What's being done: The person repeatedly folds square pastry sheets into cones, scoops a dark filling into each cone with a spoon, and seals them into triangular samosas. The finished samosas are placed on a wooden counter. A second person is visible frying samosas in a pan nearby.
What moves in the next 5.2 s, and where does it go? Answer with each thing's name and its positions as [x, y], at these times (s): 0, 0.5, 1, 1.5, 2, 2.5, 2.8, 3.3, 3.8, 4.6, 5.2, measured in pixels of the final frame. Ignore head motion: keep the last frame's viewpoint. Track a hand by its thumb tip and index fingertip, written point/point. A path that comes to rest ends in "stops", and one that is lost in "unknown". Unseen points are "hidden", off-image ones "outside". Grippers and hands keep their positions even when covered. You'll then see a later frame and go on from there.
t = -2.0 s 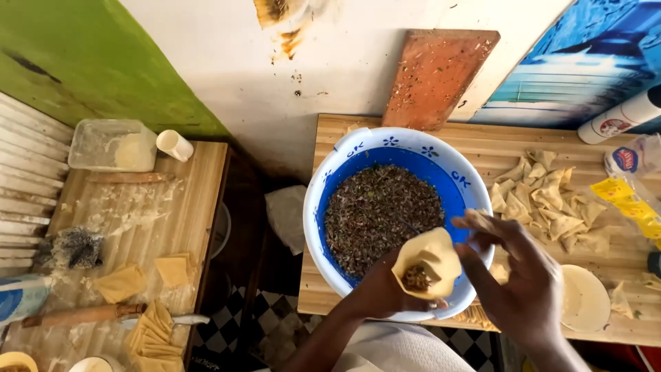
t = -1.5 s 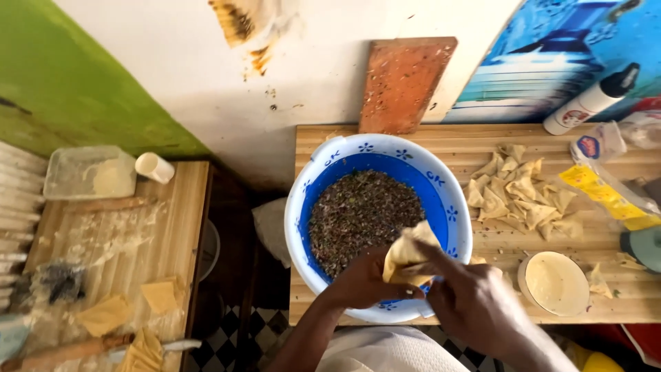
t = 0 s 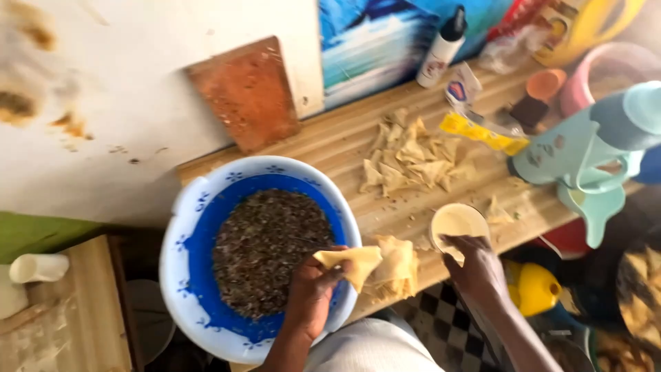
samosa pastry: [351, 263] [354, 261] [366, 314] [292, 304] [338, 295] [395, 239] [369, 202] [342, 162] stops
samosa pastry: hidden hidden hidden hidden hidden hidden hidden hidden [340, 273] [263, 314] [186, 346]
left hand: [349, 269]/[347, 254] [359, 266]/[355, 249] [368, 328]/[368, 291] [293, 298]/[303, 281] [336, 310]/[326, 265] [402, 249]/[394, 239] [380, 169]/[375, 160] [408, 253]/[404, 226] [336, 294]/[345, 256] [282, 345]/[255, 283] [215, 366]/[170, 316]
right hand: [444, 256]/[446, 235] [442, 262]/[452, 248] [438, 290]/[426, 246] [313, 344]/[314, 336] [362, 302]/[373, 263] [419, 267]/[428, 237] [418, 268]/[417, 243] [401, 248]/[399, 228] [383, 248]/[371, 233] [260, 284]/[242, 268] [301, 239]/[289, 226]

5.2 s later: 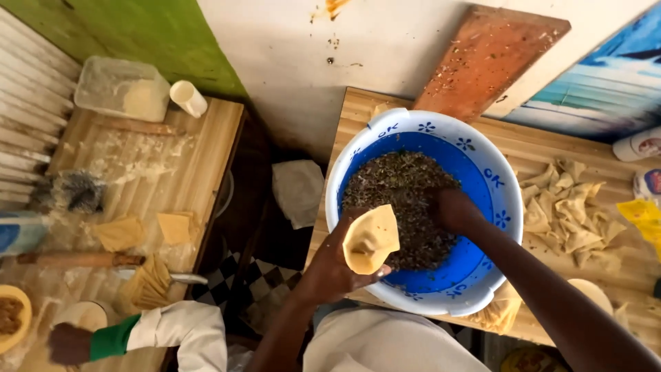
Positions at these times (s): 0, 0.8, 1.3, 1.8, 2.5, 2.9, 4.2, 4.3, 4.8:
samosa pastry: [371, 240] [419, 226] [435, 239] [449, 253] [468, 248] [494, 270] [565, 266] [553, 275] [537, 265]
left hand: [389, 272]/[369, 207] [433, 259]/[428, 207] [449, 272]/[446, 215] [465, 292]/[463, 252] [475, 277]/[479, 257] [500, 291]/[510, 270] [574, 278]/[568, 257] [564, 293]/[568, 271] [522, 271]/[527, 250]
right hand: [433, 214]/[424, 196] [520, 248]/[510, 235] [502, 257]/[495, 249] [502, 255]/[506, 234] [492, 261]/[506, 232] [527, 292]/[525, 267] [610, 310]/[625, 305] outside [533, 312]/[564, 289]

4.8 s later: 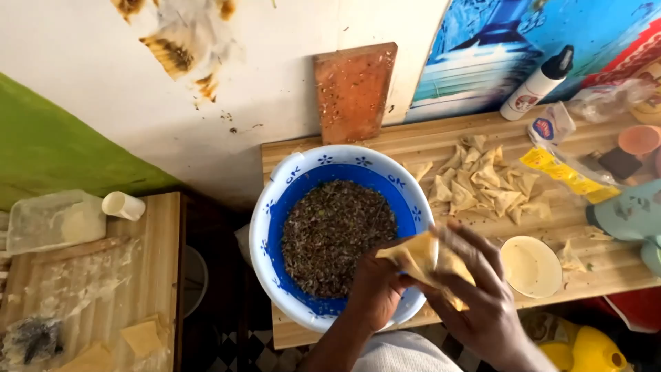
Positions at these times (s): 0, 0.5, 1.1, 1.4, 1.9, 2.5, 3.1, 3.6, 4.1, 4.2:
metal spoon: hidden hidden hidden hidden hidden hidden [372, 243] [404, 273] [395, 233] [403, 213]
samosa pastry: [416, 256] [472, 262] [503, 173] hidden hidden hidden hidden hidden hidden hidden
samosa pastry: hidden hidden hidden hidden [418, 251] [344, 260] [291, 284] [315, 269] [349, 253] [341, 259]
left hand: [415, 265]/[418, 244] [488, 271]/[485, 234] [513, 191]/[506, 170] [485, 190]/[476, 187] [411, 258]/[409, 230] [343, 274]/[318, 231] [305, 307]/[293, 263] [329, 299]/[306, 245] [359, 291]/[341, 233] [357, 294]/[333, 234]
right hand: [420, 300]/[425, 273] [479, 286]/[500, 257] [457, 286]/[451, 258] [466, 237]/[475, 221] [446, 233]/[441, 213] [353, 250]/[356, 232] [372, 236]/[363, 233] [397, 268]/[385, 266] [397, 258]/[383, 241] [403, 243]/[392, 224]

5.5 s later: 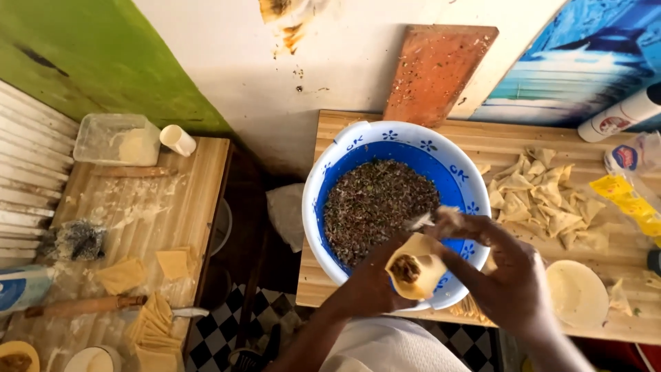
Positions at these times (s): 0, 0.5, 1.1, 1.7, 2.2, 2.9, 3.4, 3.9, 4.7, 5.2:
metal spoon: [419, 222] [397, 235] stops
samosa pastry: [416, 268] [432, 264] [436, 252] [461, 269] [487, 261] [506, 269] [491, 287] [468, 252] [521, 185] [508, 187]
left hand: [421, 307]/[408, 233] [439, 309]/[437, 263] [442, 283]/[445, 258] [491, 290]/[503, 272] [509, 262]/[507, 247] [538, 280]/[534, 254] [497, 302]/[504, 277] [484, 258]/[482, 236] [555, 229]/[543, 203] [523, 271]/[510, 253]
right hand: [442, 252]/[448, 223] [453, 247]/[463, 217] [452, 290]/[441, 248] [497, 295]/[502, 267] [569, 313]/[579, 296] [625, 295]/[640, 277] [506, 334]/[518, 279] [481, 305]/[519, 271] [532, 300]/[535, 268] [500, 282]/[494, 263]

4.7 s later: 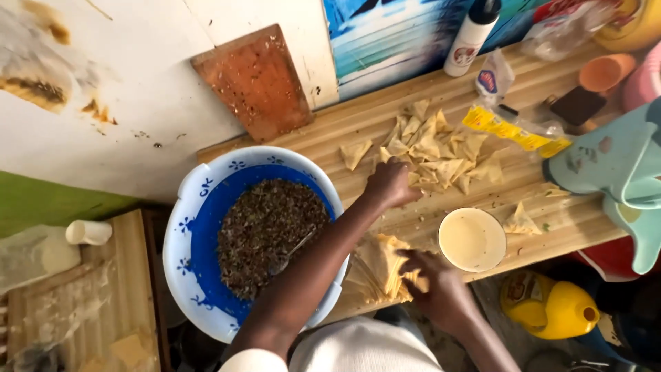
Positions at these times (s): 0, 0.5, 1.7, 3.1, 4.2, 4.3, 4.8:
metal spoon: [290, 253] [290, 253] [290, 253] [314, 255] [312, 250] [314, 251] [299, 241]
samosa pastry: hidden hidden [237, 294] [186, 309] [250, 280] [249, 281] [238, 295]
left hand: [421, 196]/[407, 172] [337, 284]/[332, 265] [252, 283]/[188, 248] [203, 331]/[185, 282] [260, 307]/[237, 251] [259, 307]/[238, 252] [260, 321]/[250, 267]
right hand: [406, 282]/[398, 250] [383, 270]/[375, 252] [250, 290]/[242, 265] [316, 250]/[312, 249] [297, 282]/[294, 271] [297, 282]/[294, 271] [238, 288]/[238, 251]

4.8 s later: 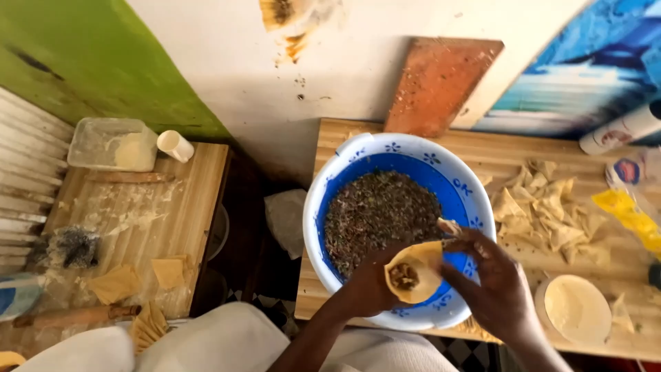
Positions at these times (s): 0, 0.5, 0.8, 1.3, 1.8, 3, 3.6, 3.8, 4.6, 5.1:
metal spoon: [414, 244] [394, 231] stops
samosa pastry: [414, 273] [425, 255] [417, 266] [470, 299] [519, 283] [520, 320] [518, 294] [546, 299] [530, 209] [530, 209]
left hand: [419, 307]/[418, 251] [431, 286]/[423, 244] [433, 300]/[432, 279] [491, 332]/[505, 308] [548, 289]/[543, 275] [509, 316]/[549, 303] [522, 277]/[515, 258] [595, 301]/[594, 276] [593, 270]/[586, 244] [497, 254]/[510, 239]
right hand: [440, 268]/[446, 234] [449, 290]/[445, 246] [444, 293]/[441, 259] [504, 323]/[512, 295] [582, 337]/[596, 316] [576, 363]/[574, 318] [539, 325]/[575, 319] [570, 329]/[595, 313] [502, 303]/[499, 281] [568, 256]/[578, 238]

